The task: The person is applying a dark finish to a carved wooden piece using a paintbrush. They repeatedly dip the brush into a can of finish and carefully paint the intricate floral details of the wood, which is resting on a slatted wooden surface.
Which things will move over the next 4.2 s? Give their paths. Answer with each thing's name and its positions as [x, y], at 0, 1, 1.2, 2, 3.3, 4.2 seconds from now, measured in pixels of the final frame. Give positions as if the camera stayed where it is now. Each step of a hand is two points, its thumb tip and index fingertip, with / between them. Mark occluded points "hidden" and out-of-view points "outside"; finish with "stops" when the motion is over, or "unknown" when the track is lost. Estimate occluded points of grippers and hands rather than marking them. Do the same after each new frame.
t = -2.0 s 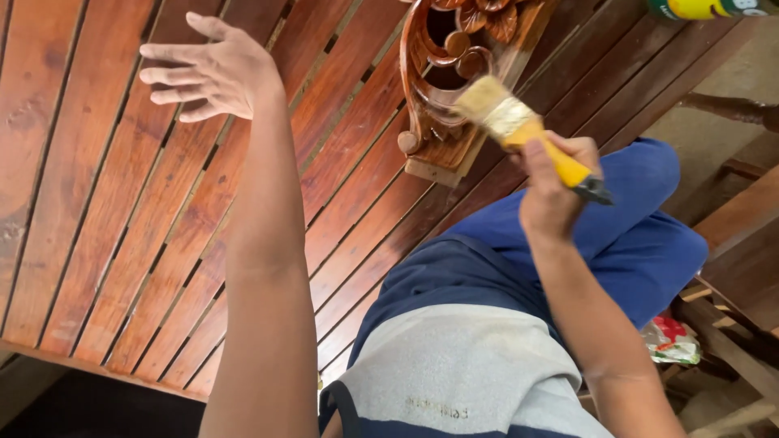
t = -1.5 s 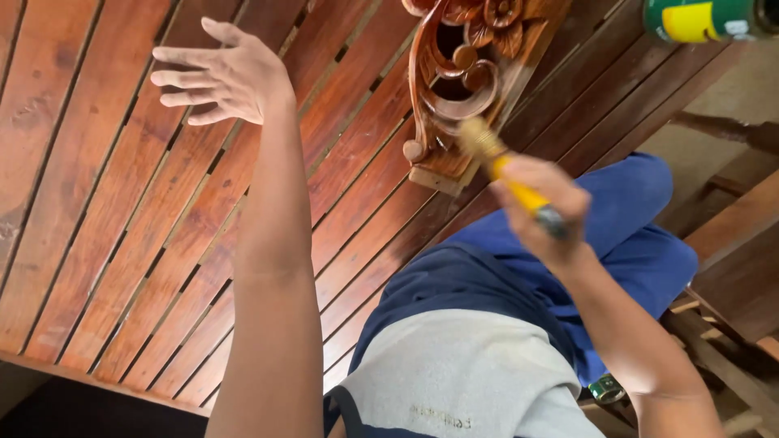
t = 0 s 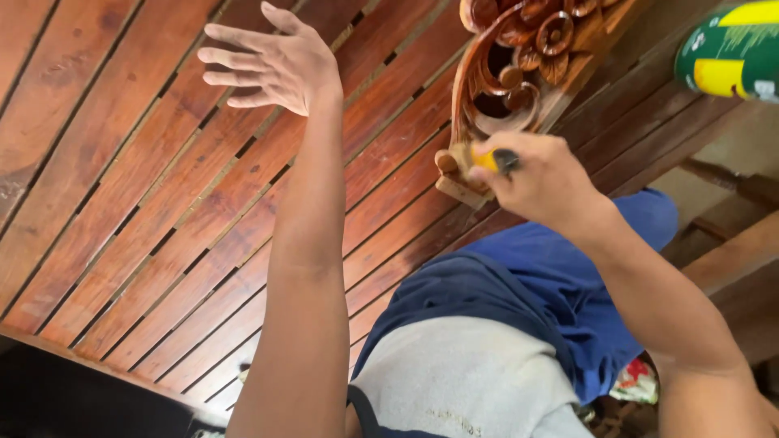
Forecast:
yellow-handled paintbrush: [484, 159] [558, 178] [552, 147] outside [692, 158] [602, 108]
right hand: [476, 160]/[486, 140] [539, 172]/[544, 162] [531, 156]/[533, 140] outside [691, 151]/[711, 142] [603, 101]/[612, 95]

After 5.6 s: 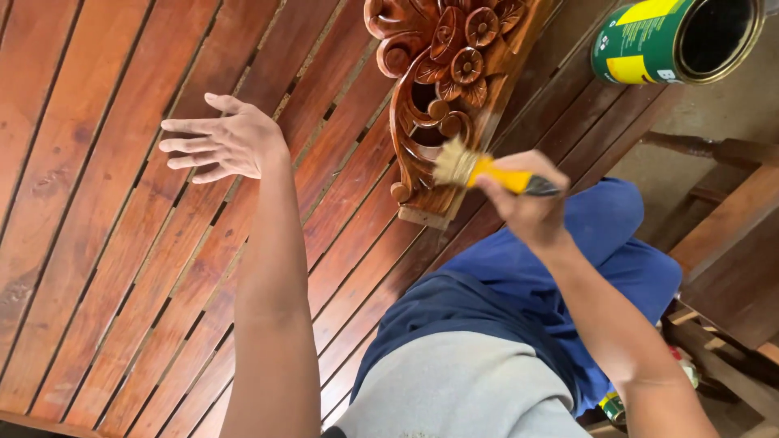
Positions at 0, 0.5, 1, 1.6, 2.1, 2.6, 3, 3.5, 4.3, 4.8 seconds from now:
yellow-handled paintbrush: [493, 174] [516, 136] [464, 159] [437, 194] [434, 204] [418, 193] [453, 191] [457, 185] [464, 151] [593, 165]
right hand: [482, 164]/[503, 162] [498, 148]/[512, 146] [457, 172]/[461, 156] [449, 204]/[442, 198] [433, 202]/[424, 194] [418, 202]/[417, 190] [442, 204]/[441, 194] [458, 184]/[462, 172] [464, 164]/[465, 156] [586, 166]/[594, 154]

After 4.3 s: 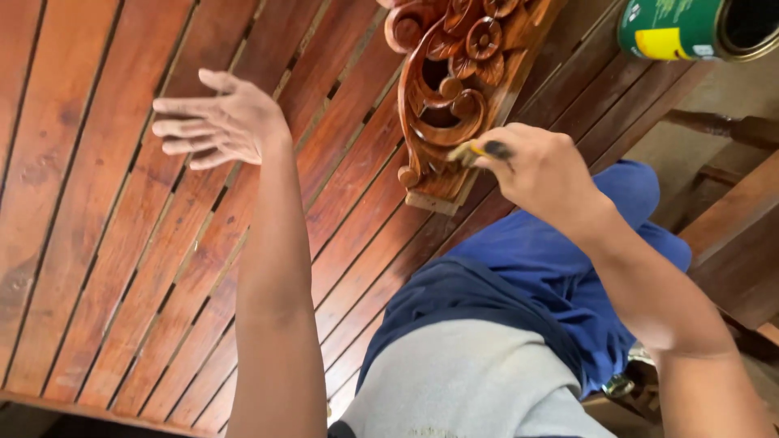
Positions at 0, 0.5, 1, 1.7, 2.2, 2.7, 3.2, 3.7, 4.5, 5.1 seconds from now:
yellow-handled paintbrush: [478, 150] [613, 166] outside outside outside outside [616, 138] [614, 181] [571, 194] [509, 172]
carved floral wooden piece: [469, 63] [469, 63] [469, 63] [469, 63] [469, 63] [469, 63] [469, 63] [462, 60] [418, 114] [412, 110]
left hand: [206, 79]/[157, 115] [205, 83]/[156, 114] [199, 85]/[155, 116] [197, 87]/[154, 118] [197, 87]/[155, 117] [200, 84]/[154, 113] [219, 90]/[172, 107] [466, 232]/[401, 206] [410, 264]/[359, 252] [201, 160]/[163, 202]
right hand: [478, 163]/[479, 155] [606, 166]/[615, 154] outside outside outside outside [612, 135]/[621, 129] [617, 177]/[622, 170] [575, 192]/[585, 183] [501, 181]/[507, 170]

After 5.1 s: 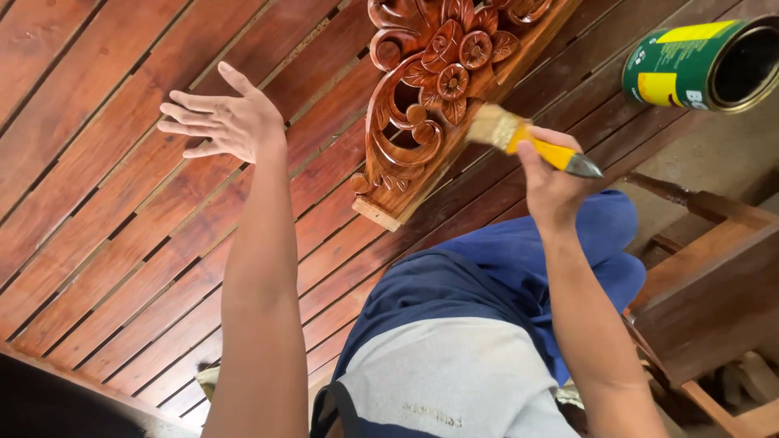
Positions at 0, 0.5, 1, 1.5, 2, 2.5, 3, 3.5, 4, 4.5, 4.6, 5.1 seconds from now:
yellow-handled paintbrush: [532, 141] [477, 194] [488, 172] [434, 162] [434, 163] [470, 135] [433, 156] [528, 120] [487, 109] [498, 103] [499, 101] [476, 160]
right hand: [522, 148]/[530, 140] [471, 198]/[480, 190] [489, 165]/[499, 157] [444, 172]/[426, 157] [445, 178]/[431, 177] [456, 143]/[461, 138] [431, 163]/[419, 161] [509, 117]/[518, 105] [474, 111]/[481, 100] [488, 106]/[489, 91] [482, 113]/[483, 98] [464, 162]/[472, 149]

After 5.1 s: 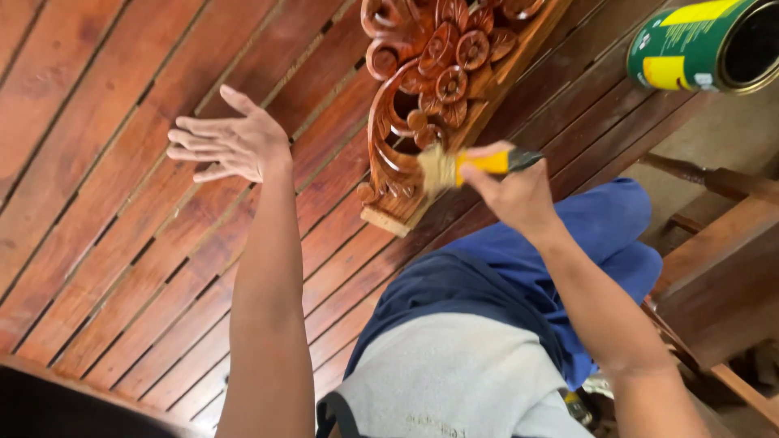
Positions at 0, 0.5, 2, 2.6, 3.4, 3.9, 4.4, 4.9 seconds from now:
yellow-handled paintbrush: [477, 165] [466, 142] [520, 166] [682, 263] [656, 276] [659, 272] [678, 290] [666, 286]
carved floral wooden piece: [453, 68] [453, 68] [453, 68] [453, 68] [489, 2] [447, 73] [410, 129] [420, 113]
left hand: [227, 94]/[180, 127] [225, 93]/[182, 125] [227, 98]/[183, 129] [405, 131]/[396, 111] outside outside [422, 115]/[407, 81] outside
right hand: [465, 168]/[472, 156] [457, 154]/[457, 147] [506, 171]/[519, 164] [701, 275]/[697, 268] [671, 290]/[665, 283] [676, 284]/[668, 278] [694, 301]/[679, 285] [685, 298]/[664, 287]

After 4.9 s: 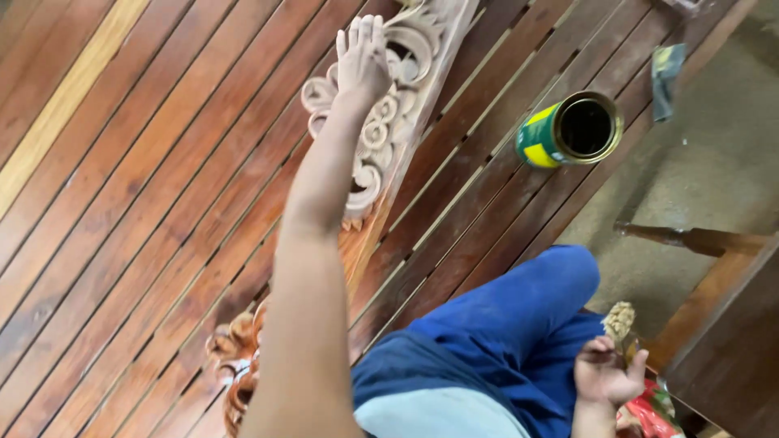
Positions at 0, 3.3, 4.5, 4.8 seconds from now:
yellow-handled paintbrush: [624, 341] [663, 173] [612, 145] [616, 162]
carved floral wooden piece: [363, 207] [319, 278] stops
left hand: [383, 62]/[376, 23] [453, 284]/[451, 259] [541, 194]/[522, 125] [536, 197]/[515, 129]
right hand: [646, 352]/[624, 342] [692, 186]/[687, 163] [609, 138]/[614, 135] [614, 153]/[622, 153]

